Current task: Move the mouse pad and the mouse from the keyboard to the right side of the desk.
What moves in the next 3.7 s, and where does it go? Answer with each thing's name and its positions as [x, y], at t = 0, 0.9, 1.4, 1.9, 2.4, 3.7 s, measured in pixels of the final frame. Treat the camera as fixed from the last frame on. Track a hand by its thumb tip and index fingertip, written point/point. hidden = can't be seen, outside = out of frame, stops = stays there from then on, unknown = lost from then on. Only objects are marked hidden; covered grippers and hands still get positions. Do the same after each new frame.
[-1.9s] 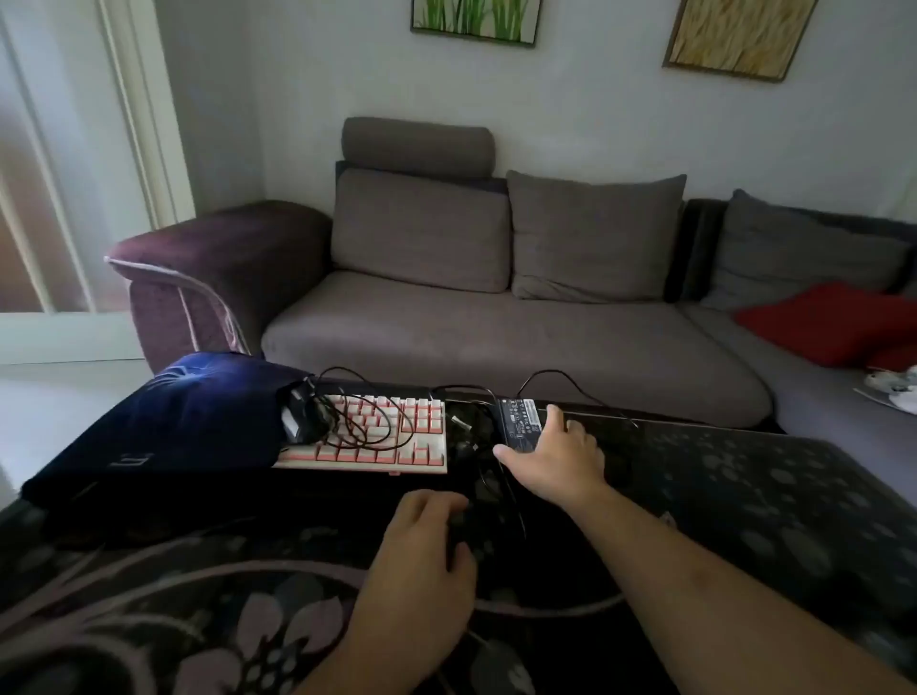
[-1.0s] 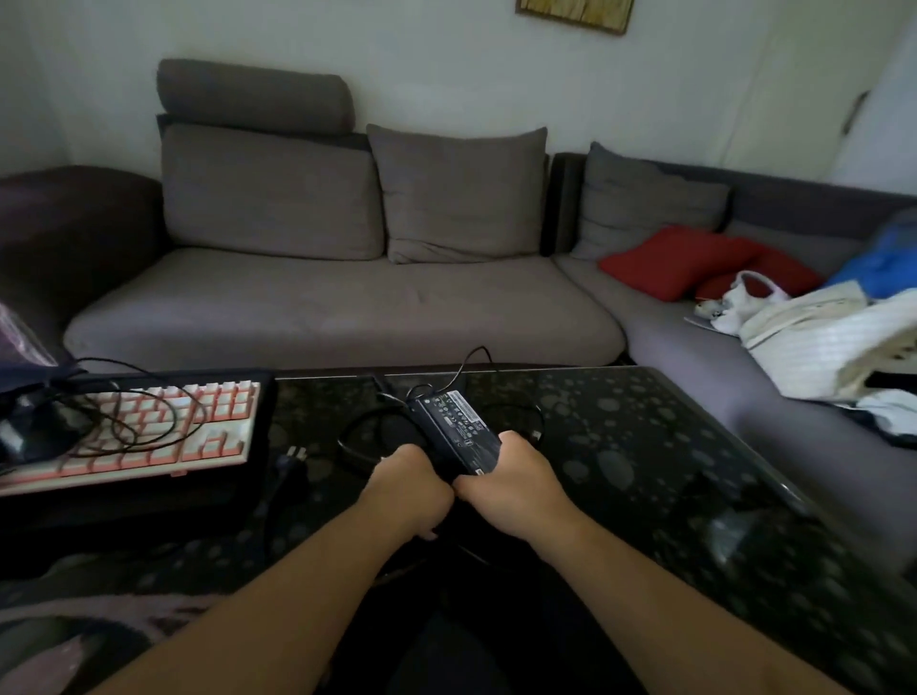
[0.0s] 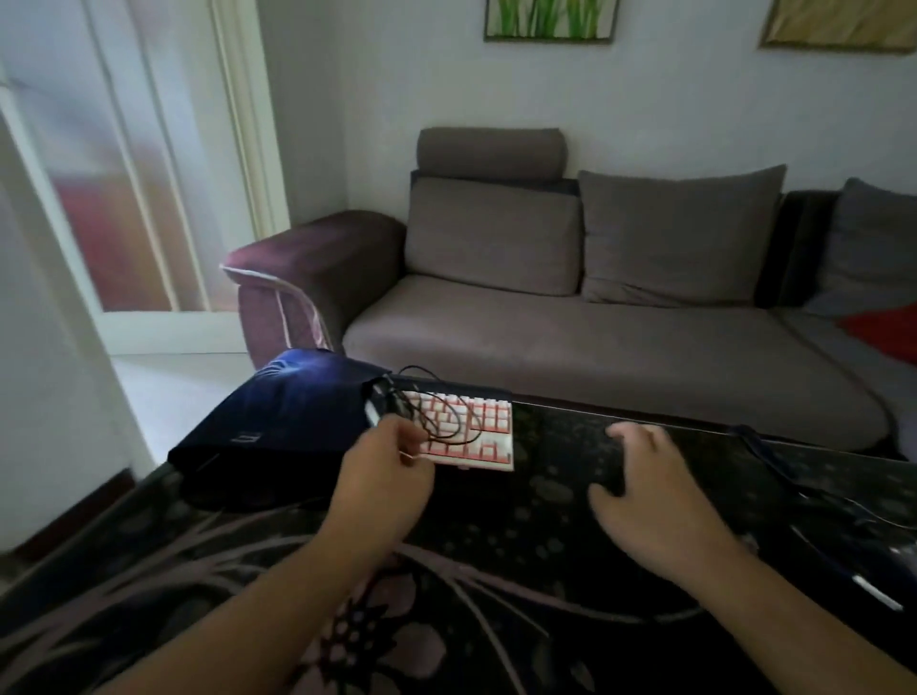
black power adapter brick with thin cable: outside [777, 530] hidden hidden hidden hidden
blue spider-print mouse pad: [279, 416] [377, 352] [761, 435] [870, 571] stops
left hand: [432, 466]/[438, 445] [334, 397]/[356, 376] [652, 569]/[675, 483] [412, 441]/[399, 418] [346, 402]/[369, 400] [523, 588]/[540, 587]
right hand: [604, 494]/[618, 435] [398, 317]/[353, 355] [834, 471]/[810, 451] [697, 497]/[712, 452] [369, 411]/[388, 388] outside/[839, 665]

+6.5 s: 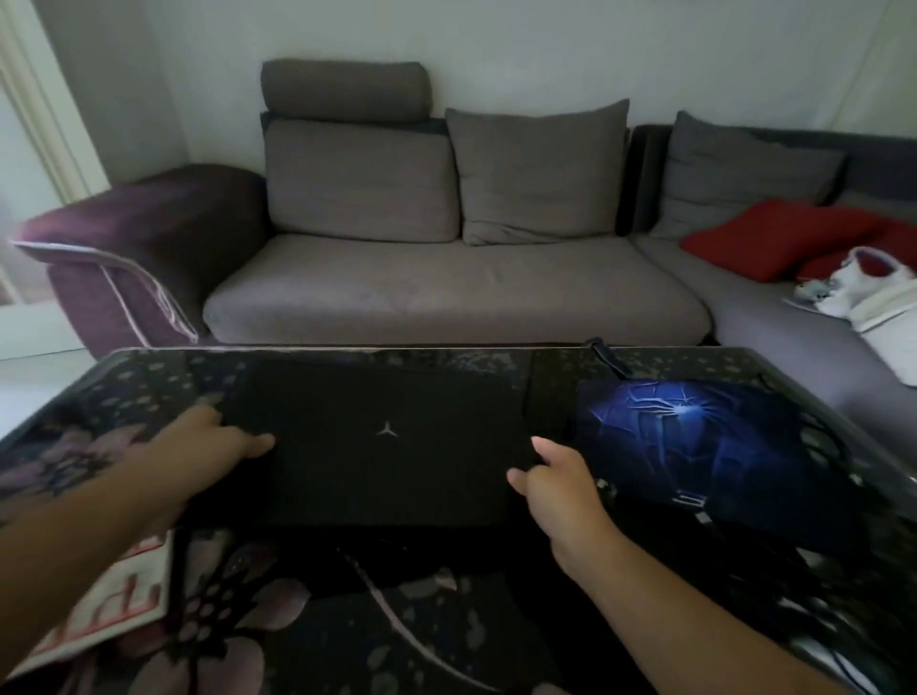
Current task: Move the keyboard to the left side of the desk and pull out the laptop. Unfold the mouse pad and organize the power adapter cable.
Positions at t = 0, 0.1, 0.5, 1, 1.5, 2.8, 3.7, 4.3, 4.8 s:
blue spider-print mouse pad: [702, 451] [702, 451] [702, 451] [702, 451] [702, 451] [721, 447] [828, 535] outside outside
black laptop: [387, 437] [434, 453] [461, 496] [427, 482] [427, 484] [481, 477] stops
right hand: [504, 477]/[528, 436] [566, 492]/[574, 450] [597, 519]/[590, 478] [557, 507]/[581, 459] [559, 506]/[583, 457] [808, 434]/[793, 414] [866, 502]/[823, 548] outside outside

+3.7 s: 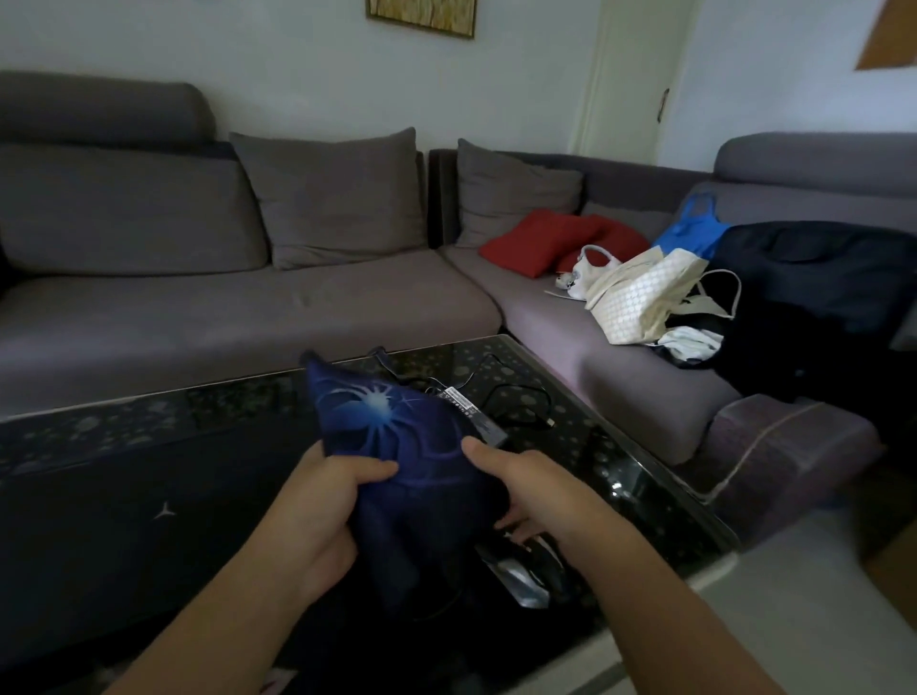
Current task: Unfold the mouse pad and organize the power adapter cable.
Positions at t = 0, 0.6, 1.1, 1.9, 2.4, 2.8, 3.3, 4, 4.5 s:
black power adapter brick with thin cable: [471, 416] [471, 416] [471, 416] [450, 341] [300, 431] [266, 443] [265, 445] [200, 482] [148, 520]
blue spider-print mouse pad: [405, 473] [584, 468] [652, 503] [633, 499] stops
left hand: [403, 479]/[413, 436] [630, 483]/[610, 456] [471, 501]/[483, 486] [337, 472]/[357, 458] [319, 391]/[341, 412] [280, 407]/[298, 416] [274, 408]/[291, 418] [224, 448]/[255, 462] [200, 465]/[217, 462]
right hand: [453, 442]/[463, 482] [590, 503]/[573, 464] [660, 506]/[681, 502] [461, 333]/[461, 348] [343, 456]/[348, 466] [507, 430]/[504, 389] [536, 300]/[543, 314] [509, 157]/[481, 138] [441, 183]/[439, 92]

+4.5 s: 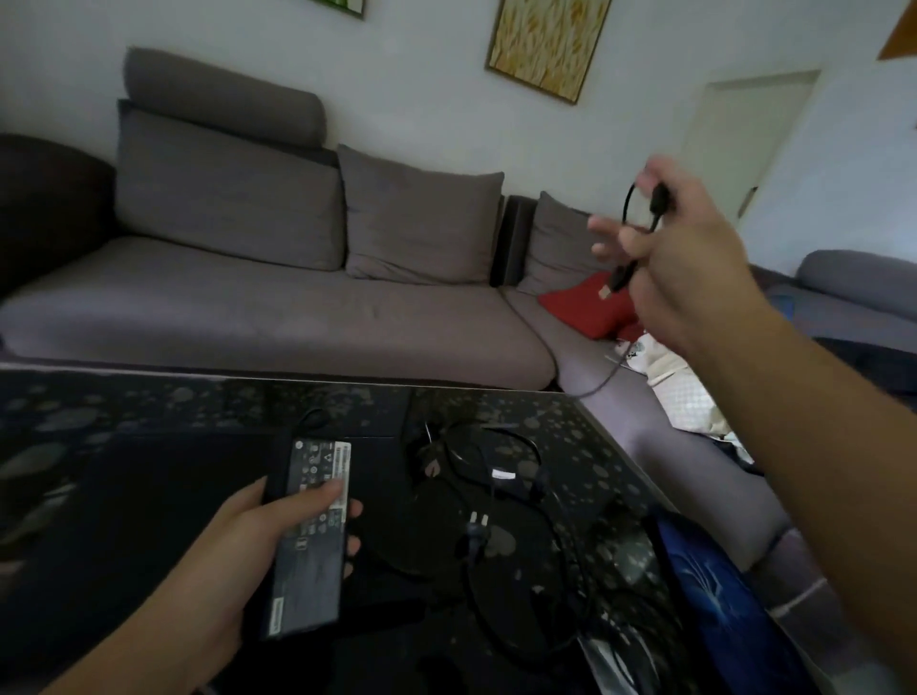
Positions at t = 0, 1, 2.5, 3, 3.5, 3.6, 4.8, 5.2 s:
black power adapter brick with thin cable: [308, 537] [318, 512] [633, 521] [642, 525] [670, 523] [658, 518] [601, 499] [624, 514]
left hand: [352, 488]/[352, 482] [316, 453]/[343, 459] [524, 486]/[536, 486] [572, 508]/[559, 467] [474, 296]/[494, 311] [467, 284]/[484, 296] [264, 164]/[318, 185] [338, 203]/[378, 229]
right hand: [625, 260]/[642, 177] [408, 485]/[393, 484] [720, 450]/[700, 436] unknown

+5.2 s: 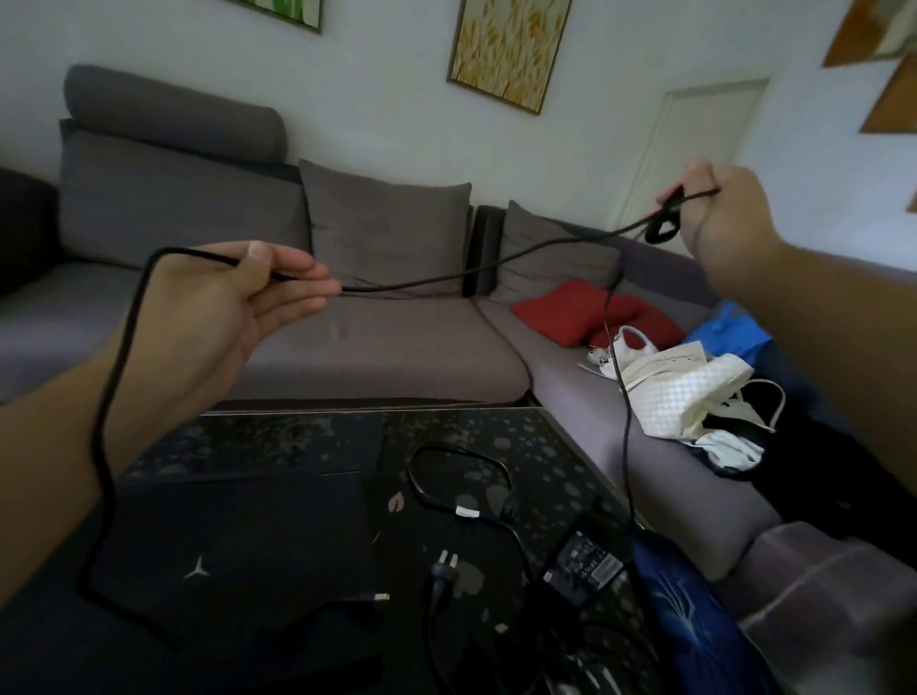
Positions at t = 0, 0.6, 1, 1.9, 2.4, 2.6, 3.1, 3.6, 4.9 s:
black power adapter brick with thin cable: [580, 569] [515, 577] [479, 584] [589, 550] [578, 553] [557, 519] [412, 495] [385, 464] [376, 430]
black power cord with plug and white tag: [480, 523] [480, 523] [480, 523] [480, 523] [480, 523] [480, 523] [480, 523] [484, 533] [492, 561]
left hand: [261, 243]/[307, 268] [302, 294]/[342, 317] [329, 304]/[367, 327] [409, 359]/[443, 379] [376, 428]/[385, 428] unknown
right hand: [699, 154]/[660, 216] [637, 442]/[640, 451] [470, 598]/[458, 530] [557, 518]/[560, 496] [543, 518]/[543, 509] [521, 483]/[521, 477] [394, 466]/[367, 450] [526, 531]/[506, 515] [481, 477]/[473, 449]

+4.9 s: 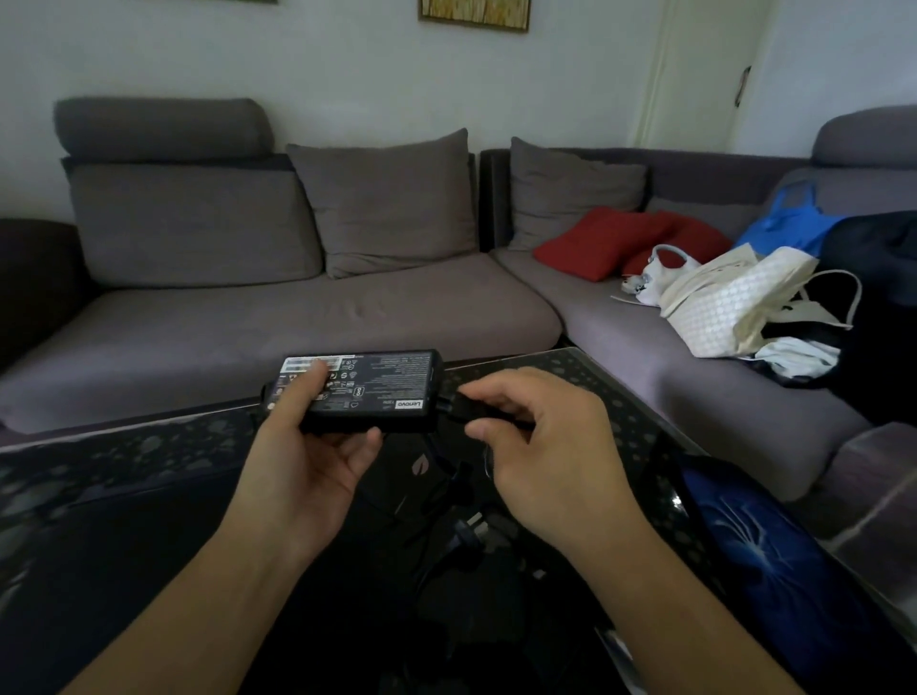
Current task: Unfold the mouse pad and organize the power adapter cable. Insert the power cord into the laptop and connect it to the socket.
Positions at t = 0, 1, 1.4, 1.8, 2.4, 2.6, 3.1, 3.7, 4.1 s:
black power adapter brick with thin cable: [355, 390] [392, 394] [506, 369] [560, 384] [565, 383] [560, 390] [553, 408] stops
black power cord with plug and white tag: [487, 509] [515, 531] [575, 537] [573, 530] [578, 540] [582, 541] [584, 533] [596, 515] [591, 499]
left hand: [331, 361]/[351, 365] [393, 371]/[410, 378] [468, 363]/[474, 347] [480, 383]/[456, 344] [459, 379]/[460, 368] [448, 379]/[449, 370] [461, 430]/[480, 435] [349, 584]/[349, 573] [254, 632]/[235, 611]
right hand: [473, 420]/[456, 391] [495, 452]/[484, 420] [541, 393]/[542, 376] [585, 376]/[616, 394] [586, 389]/[592, 383] [585, 407]/[588, 383] [583, 423]/[593, 432] [618, 422]/[606, 431] [621, 450]/[645, 413]

